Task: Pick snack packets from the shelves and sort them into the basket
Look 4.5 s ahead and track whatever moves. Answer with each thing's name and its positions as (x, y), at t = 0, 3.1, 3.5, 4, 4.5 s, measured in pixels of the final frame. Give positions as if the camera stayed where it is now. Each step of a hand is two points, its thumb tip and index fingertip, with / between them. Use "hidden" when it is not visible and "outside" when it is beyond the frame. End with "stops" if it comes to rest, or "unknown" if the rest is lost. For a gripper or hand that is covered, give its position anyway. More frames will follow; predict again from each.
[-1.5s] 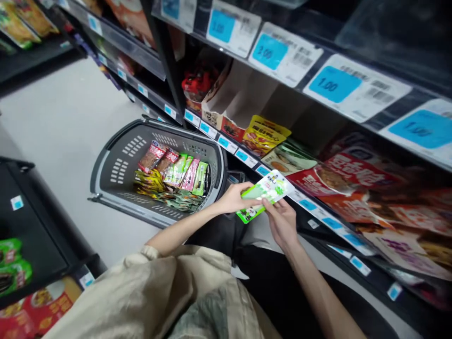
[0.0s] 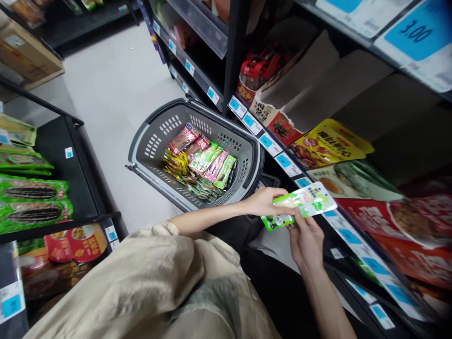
right hand: (294, 206)/(293, 201) (246, 211)/(243, 210) stops

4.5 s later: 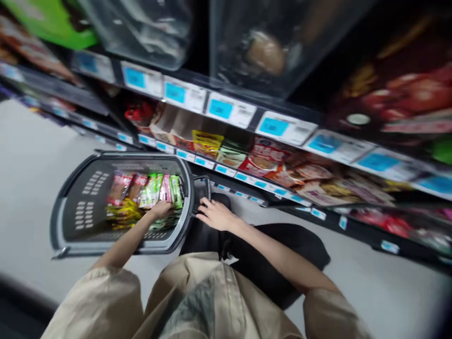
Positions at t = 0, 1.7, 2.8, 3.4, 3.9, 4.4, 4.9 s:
pale green snack pouch with orange bowl picture: hidden (154, 189) (151, 168) (149, 163) (154, 174) (158, 182) (161, 186)
pale green snack pouch with orange bowl picture: hidden hidden (152, 182) (168, 173) (170, 187) (176, 192) (178, 183)
left hand: (172, 212)/(172, 213) (152, 188)/(140, 190) (146, 169)/(142, 158) (143, 170)/(133, 158) (149, 178)/(144, 182) (150, 176)/(145, 176) (161, 189)/(159, 175)
right hand: (197, 217)/(200, 213) (187, 226)/(191, 214) (160, 182)/(167, 161) (170, 168)/(165, 167) (166, 173)/(165, 172) (167, 176)/(164, 170) (169, 172)/(168, 170)

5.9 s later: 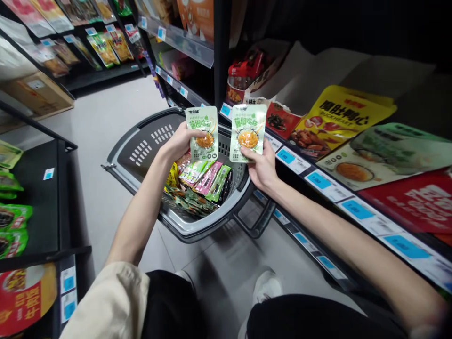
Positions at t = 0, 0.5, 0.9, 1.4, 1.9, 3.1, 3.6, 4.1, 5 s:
pale green snack pouch with orange bowl picture: (203, 133) (210, 134) (214, 134) (172, 124) (169, 126) (164, 125) (164, 124) (166, 123) (170, 119)
pale green snack pouch with orange bowl picture: (248, 133) (252, 134) (251, 135) (245, 139) (242, 141) (241, 139) (239, 140) (256, 143) (265, 151)
left hand: (205, 136)/(209, 123) (209, 121)/(215, 124) (213, 119)/(219, 123) (177, 102)/(191, 106) (172, 101)/(189, 107) (172, 101)/(189, 105) (164, 103)/(180, 108) (161, 105)/(181, 113) (163, 113)/(184, 106)
right hand: (240, 149)/(255, 138) (242, 151)/(252, 136) (242, 151)/(250, 138) (238, 153)/(251, 139) (238, 152)/(249, 139) (237, 152)/(249, 140) (241, 150)/(249, 142) (248, 147)/(249, 146) (241, 151)/(243, 155)

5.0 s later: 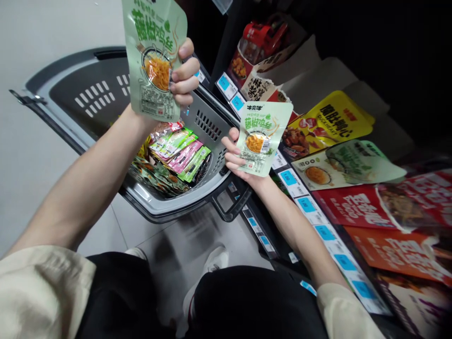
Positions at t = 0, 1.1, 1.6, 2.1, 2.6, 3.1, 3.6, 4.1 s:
pale green snack pouch with orange bowl picture: (155, 57) (157, 58) (158, 59) (204, 113) (227, 117) (260, 114) (357, 105) hidden
pale green snack pouch with orange bowl picture: (261, 137) (260, 138) (261, 138) (227, 131) (229, 126) (259, 123) (362, 113) hidden
left hand: (144, 42)/(182, 44) (154, 45)/(185, 46) (151, 42)/(185, 44) (215, 88)/(217, 92) (239, 124)/(229, 106) (275, 115)/(267, 88) (299, 120)/(317, 93) (350, 129)/outside
right hand: (236, 131)/(237, 137) (234, 130)/(233, 140) (235, 132)/(234, 140) (234, 130)/(236, 128) (228, 132)/(232, 141) (236, 139)/(240, 126) (333, 129)/(328, 127) outside

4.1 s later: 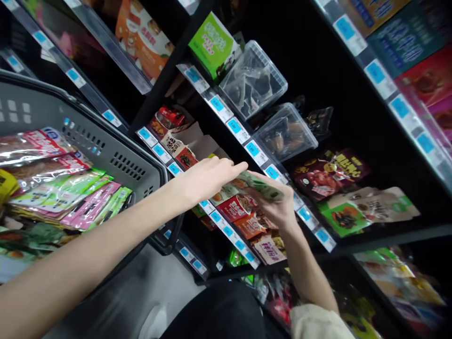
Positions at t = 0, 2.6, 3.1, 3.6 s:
pale green snack pouch with orange bowl picture: (260, 186) (228, 186) (234, 183) (232, 184)
pale green snack pouch with orange bowl picture: (261, 187) (230, 185) (236, 182) (234, 184)
left hand: (220, 177)/(240, 172) (202, 217)/(220, 207) (211, 210)/(230, 200) (207, 213)/(226, 202)

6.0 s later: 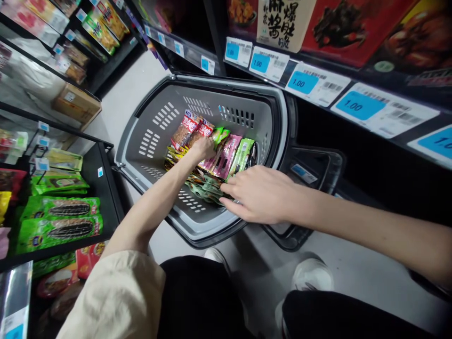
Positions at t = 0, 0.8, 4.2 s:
green and white bamboo shoot packet: hidden (181, 107) (265, 99)
green and white bamboo shoot packet: hidden (194, 115) (120, 82)
right hand: (222, 198)/(232, 197) (260, 116)/(256, 115) (248, 116)/(257, 113)

